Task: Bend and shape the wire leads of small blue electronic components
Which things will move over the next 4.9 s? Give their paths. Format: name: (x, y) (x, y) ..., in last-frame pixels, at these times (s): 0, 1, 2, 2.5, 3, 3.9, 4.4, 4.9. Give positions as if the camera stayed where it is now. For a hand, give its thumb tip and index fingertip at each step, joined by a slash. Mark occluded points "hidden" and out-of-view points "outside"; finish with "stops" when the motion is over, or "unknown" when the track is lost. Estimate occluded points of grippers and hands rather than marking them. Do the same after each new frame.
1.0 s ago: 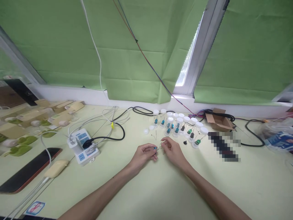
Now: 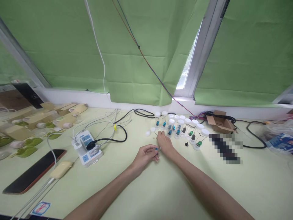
small blue component with wire lead: (157, 149) (157, 149) (160, 152) (161, 154) (161, 156) (162, 156) (157, 149) (156, 149)
thin metal hex key: hidden hidden (166, 151) (166, 152) (167, 152) (165, 149) (161, 149) (160, 148)
left hand: (159, 151)/(159, 150) (160, 151)/(159, 149) (162, 155)/(163, 153) (163, 157)/(163, 154) (165, 159)/(164, 157) (163, 159)/(165, 155) (159, 151)/(159, 149) (158, 151)/(159, 148)
right hand: (161, 137)/(159, 136) (170, 142)/(166, 144) (173, 142)/(171, 148) (173, 143)/(172, 149) (170, 143)/(168, 146) (167, 143)/(163, 140) (166, 147)/(161, 142) (164, 149)/(159, 148)

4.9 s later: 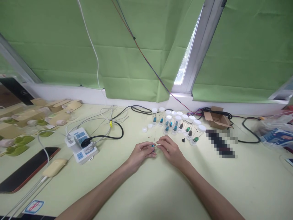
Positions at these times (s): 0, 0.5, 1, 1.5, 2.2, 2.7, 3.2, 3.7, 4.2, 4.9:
right hand: (160, 146)/(155, 145) (159, 147)/(154, 147) (155, 146)/(152, 149) (152, 152)/(152, 150) (152, 153)/(151, 155) (153, 150)/(154, 158) (156, 148)/(152, 154) (156, 148)/(151, 155) (153, 152)/(149, 151) (151, 154)/(152, 154)

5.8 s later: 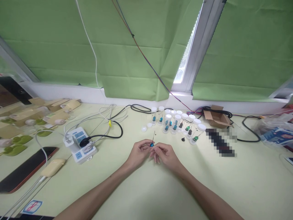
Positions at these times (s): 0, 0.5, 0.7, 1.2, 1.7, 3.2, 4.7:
right hand: (155, 147)/(151, 153) (153, 151)/(148, 152) (152, 153)/(149, 152) (150, 156)/(148, 153) (150, 156)/(151, 153) (156, 147)/(150, 152) (154, 147)/(154, 145)

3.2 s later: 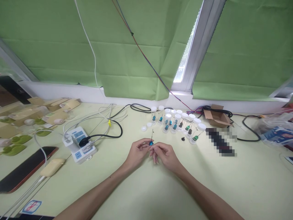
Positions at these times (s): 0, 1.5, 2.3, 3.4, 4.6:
small blue component with wire lead: (151, 144) (149, 142) (144, 139) (152, 147) (157, 146)
thin metal hex key: hidden (152, 144) hidden hidden (158, 148)
left hand: (153, 146)/(153, 142) (151, 144)/(151, 140) (148, 141)/(146, 137) (154, 150)/(156, 147) (146, 138)/(146, 129)
right hand: (156, 147)/(150, 151) (154, 146)/(153, 145) (154, 150)/(151, 150) (156, 143)/(155, 146) (161, 143)/(159, 144)

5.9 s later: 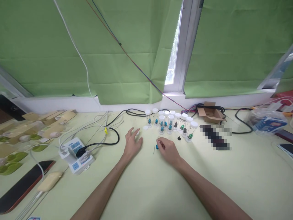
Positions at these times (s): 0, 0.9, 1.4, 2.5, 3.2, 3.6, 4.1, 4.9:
small blue component with wire lead: (157, 147) (153, 145) (150, 142) (149, 142) (151, 141) (152, 142) stops
small black cone-shaped part: (179, 138) (179, 138) hidden (161, 143) (157, 143) (156, 142) stops
left hand: (141, 138)/(140, 129) (153, 147)/(155, 147) (151, 144)/(152, 144) stops
right hand: (159, 142)/(157, 144) (157, 143)/(154, 144) (177, 139)/(174, 136) (162, 143)/(162, 143) (158, 144)/(156, 144) (156, 144)/(154, 144) (155, 145)/(154, 145) (156, 143)/(154, 145)

